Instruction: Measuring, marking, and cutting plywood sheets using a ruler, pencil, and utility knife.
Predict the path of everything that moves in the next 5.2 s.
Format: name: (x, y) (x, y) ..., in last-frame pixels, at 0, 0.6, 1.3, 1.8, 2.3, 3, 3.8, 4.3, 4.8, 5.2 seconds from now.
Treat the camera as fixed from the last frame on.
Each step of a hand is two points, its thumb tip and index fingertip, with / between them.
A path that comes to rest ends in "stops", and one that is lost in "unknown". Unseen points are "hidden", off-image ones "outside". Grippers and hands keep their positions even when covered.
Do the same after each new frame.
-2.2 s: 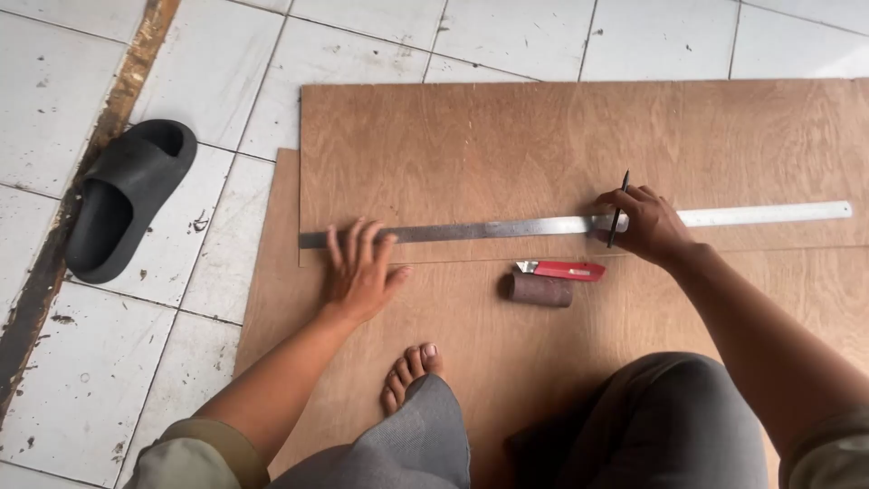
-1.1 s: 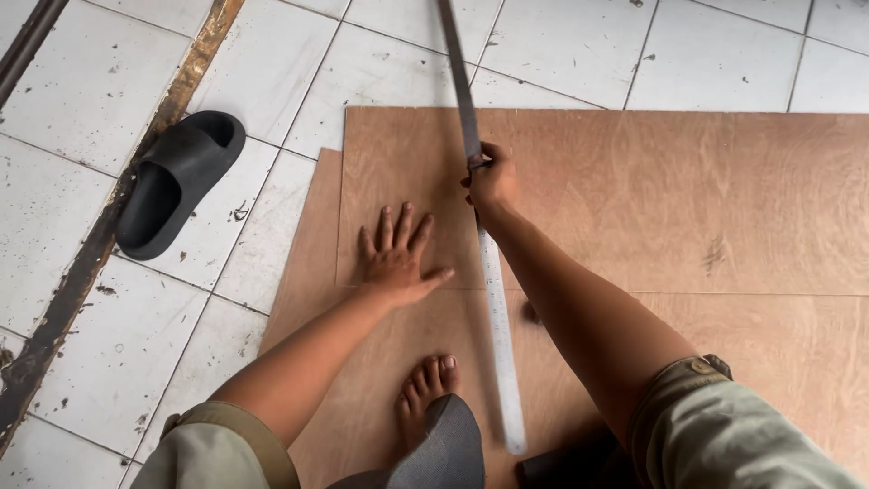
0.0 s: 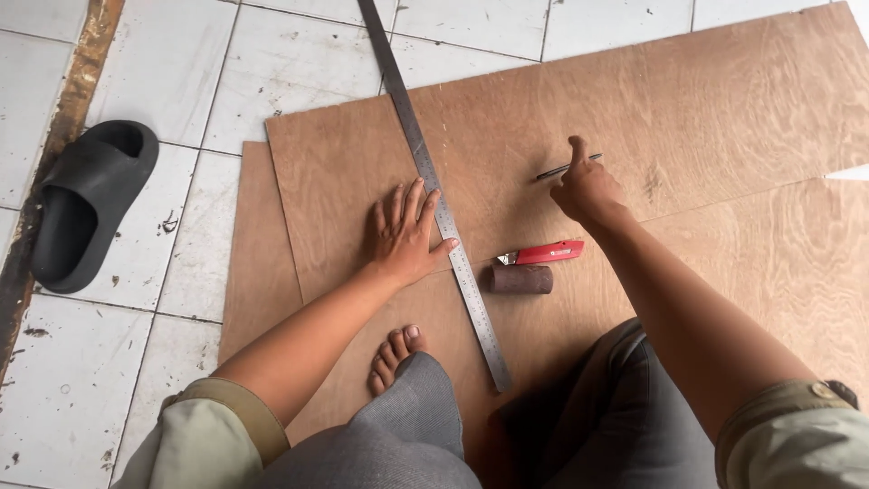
long steel ruler: (424, 163) (432, 177) (435, 190) (429, 179) (433, 175) (427, 162) stops
black pencil: (568, 167) (553, 83) stops
red utility knife: (543, 253) (528, 231) (470, 237) (451, 255) (460, 218) (439, 254) (433, 267) stops
left hand: (453, 242)/(435, 195) (454, 268)/(459, 227) (423, 222)/(417, 177) (428, 192)/(416, 146) (432, 199)/(423, 151) (425, 166)/(414, 110) (422, 168)/(408, 105) (426, 169)/(409, 103) stops
right hand: (561, 188)/(574, 147) (541, 239)/(543, 235) (457, 263)/(470, 234) (440, 287)/(454, 242) (451, 238)/(461, 214) (431, 270)/(435, 238) (425, 279)/(430, 247) (429, 281)/(430, 247) stops

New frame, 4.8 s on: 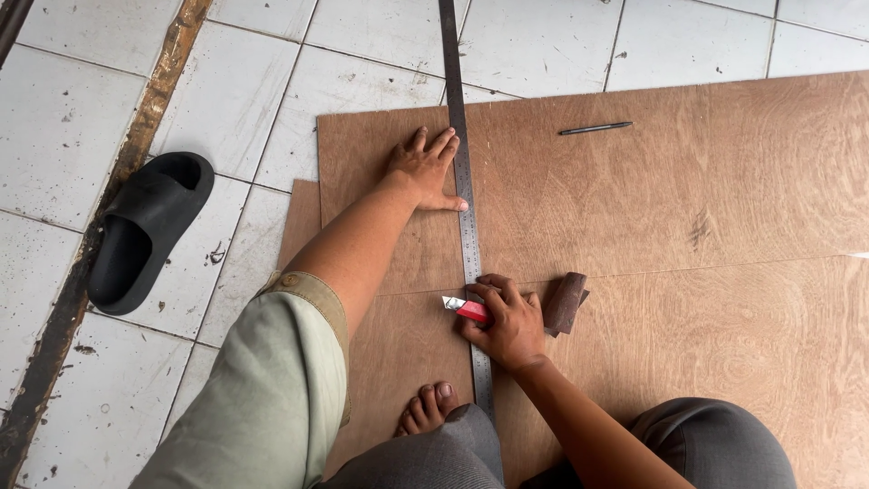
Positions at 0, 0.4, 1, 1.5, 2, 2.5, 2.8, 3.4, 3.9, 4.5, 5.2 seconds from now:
red utility knife: (474, 311) (474, 312) (474, 314) (472, 312) (530, 246) (489, 118) (480, 116) (479, 140) (488, 198) (493, 280) (522, 285)
left hand: (469, 210)/(456, 143) (469, 212)/(455, 145) (469, 211)/(461, 139) (468, 217)/(456, 143) (467, 220)/(456, 136) (473, 217)/(458, 142) (475, 217)/(461, 139) (469, 218)/(459, 143) (468, 223)/(462, 143) (470, 226)/(461, 142) (467, 237)/(480, 186)
right hand: (468, 321)/(469, 287) (470, 322)/(470, 290) (468, 322)/(474, 289) (468, 321)/(468, 289) (516, 239)/(518, 240) (476, 116)/(484, 141) (478, 113)/(481, 139) (478, 149)/(491, 164) (493, 205)/(500, 221) (495, 297)/(508, 297) (517, 290)/(517, 308)

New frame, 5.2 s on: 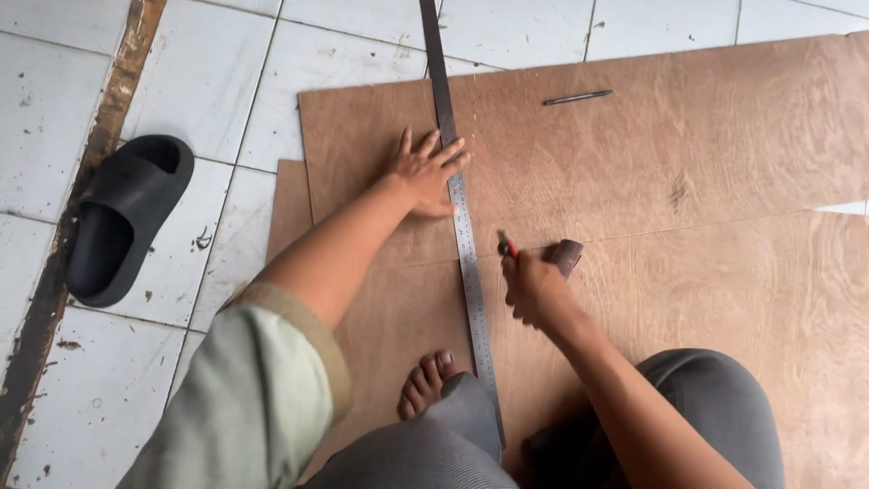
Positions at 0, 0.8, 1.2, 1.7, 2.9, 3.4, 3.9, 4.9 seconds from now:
long steel ruler: (456, 183) (433, 176) (432, 172) (431, 177) (427, 227) (495, 179) (496, 180) (457, 55)
red utility knife: (512, 254) (463, 73) (461, 74) (466, 131) (448, 195) (490, 140) (498, 136) (477, 33)
small rectangular plywood piece: hidden hidden hidden hidden hidden (379, 147) (397, 118) (267, 150)
left hand: (454, 209)/(466, 157) (438, 244)/(446, 192) (437, 240)/(445, 188) (437, 242)/(445, 191) (353, 204)/(327, 169) (319, 166)/(294, 167) (354, 106)/(355, 104) (471, 221)/(465, 181)
right hand: (507, 260)/(507, 277) (461, 81)/(467, 100) (458, 89)/(465, 103) (471, 147)/(477, 164) (434, 217)/(446, 209) (479, 173)/(503, 150) (468, 178)/(504, 153) (459, 67)/(465, 48)

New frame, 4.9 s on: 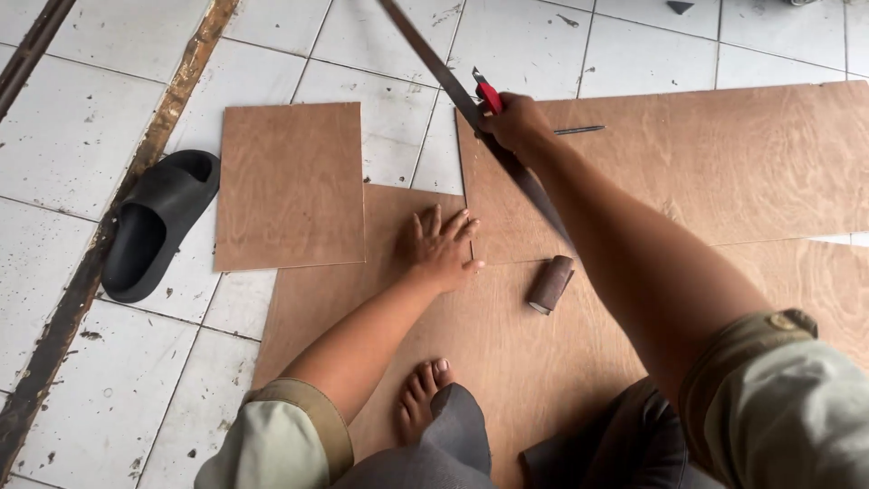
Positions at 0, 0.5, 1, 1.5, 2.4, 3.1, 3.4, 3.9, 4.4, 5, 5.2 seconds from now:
long steel ruler: (472, 114) (599, 186) (640, 246) (637, 243) (635, 220) (617, 223) (615, 221) (613, 227) (624, 228) stops
black pencil: (573, 130) (573, 130) (573, 130) (573, 130) (504, 128) (535, 228) (536, 219) (538, 217) (593, 217) (610, 187) (612, 186)
red utility knife: (490, 96) (601, 166) (655, 229) (665, 225) (604, 190) stops
left hand: (481, 260)/(476, 223) (503, 291)/(509, 244) (435, 279)/(418, 244) (419, 249)/(381, 256) (403, 226)/(379, 233) (412, 227)/(373, 234) stops
right hand: (474, 124)/(480, 109) (585, 179)/(602, 192) (644, 237)/(646, 237) (651, 228)/(656, 234) (524, 149)/(524, 132) (512, 222)/(510, 218) (515, 216)/(512, 212) (521, 213)/(512, 209) (580, 208)/(576, 202) (575, 200)/(564, 202) (575, 200)/(573, 201)

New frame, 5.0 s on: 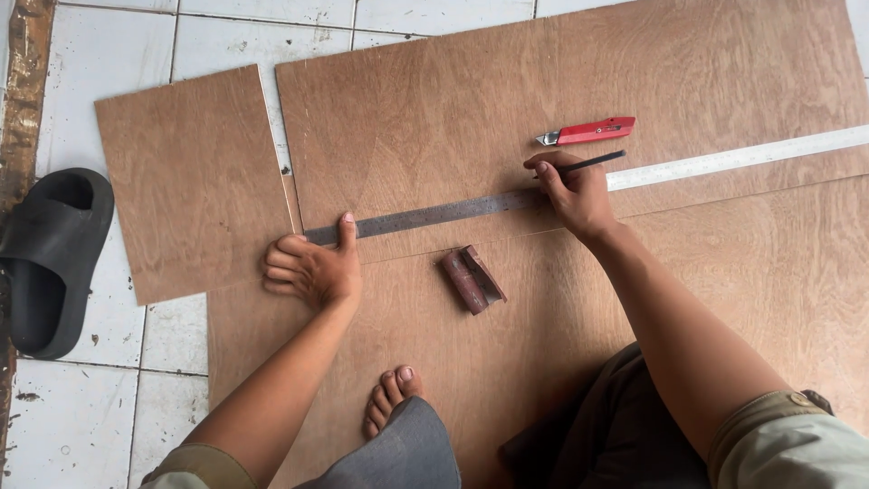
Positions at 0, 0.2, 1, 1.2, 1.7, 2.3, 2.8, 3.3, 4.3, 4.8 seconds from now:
black pencil: (581, 164) (584, 159) (598, 153) (586, 154) (570, 150) (565, 148) (566, 148) (564, 151) (579, 159) (568, 154)
right hand: (541, 166)/(528, 167) (541, 164)/(540, 164) (547, 155)/(551, 174) (538, 159)/(544, 174) (526, 156)/(532, 177) (522, 154)/(532, 176) (521, 156)/(532, 177) (525, 158)/(533, 179) (540, 156)/(542, 180) (524, 162)/(534, 182)

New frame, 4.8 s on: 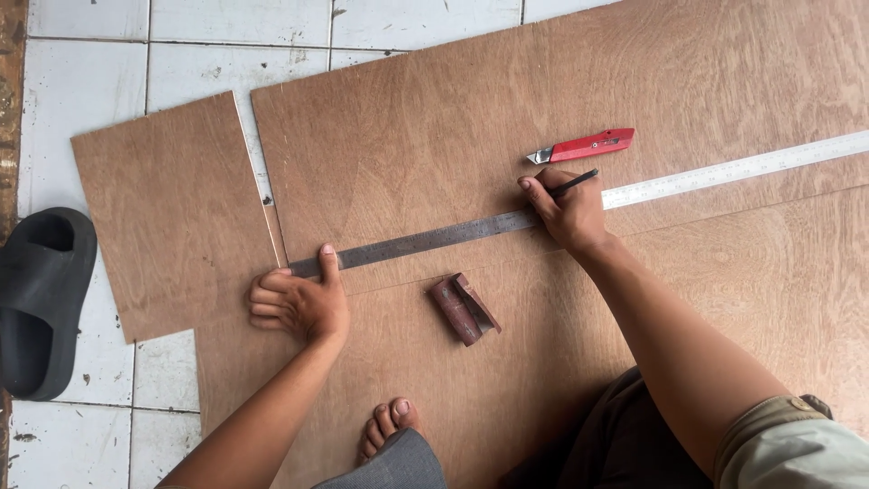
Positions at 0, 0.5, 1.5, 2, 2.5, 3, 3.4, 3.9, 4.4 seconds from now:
long steel ruler: (606, 200) (603, 198) (602, 198) (602, 200) (602, 197) (603, 201) (606, 202) (612, 204) (616, 243)
black pencil: (565, 187) (562, 186) (559, 185) (560, 186) (558, 187) (558, 191) (561, 189) (588, 228) (605, 274)
long plywood strip: (577, 129) (577, 129) (577, 129) (577, 129) (577, 129) (577, 129) (577, 129) (581, 138) (584, 199)
left hand: (333, 248)/(291, 269) (332, 247)/(292, 269) (332, 248)/(292, 270) (333, 249)/(291, 270) (333, 247)/(291, 269) (334, 248)/(292, 270) (336, 246)/(293, 265) (276, 252)/(276, 249) (287, 361)/(253, 293)
right hand: (522, 182)/(534, 203) (518, 182)/(534, 203) (515, 180)/(527, 201) (517, 183)/(529, 202) (515, 184)/(528, 201) (516, 187)/(530, 204) (517, 186)/(530, 203) (541, 235)/(539, 204) (561, 254)/(553, 227)

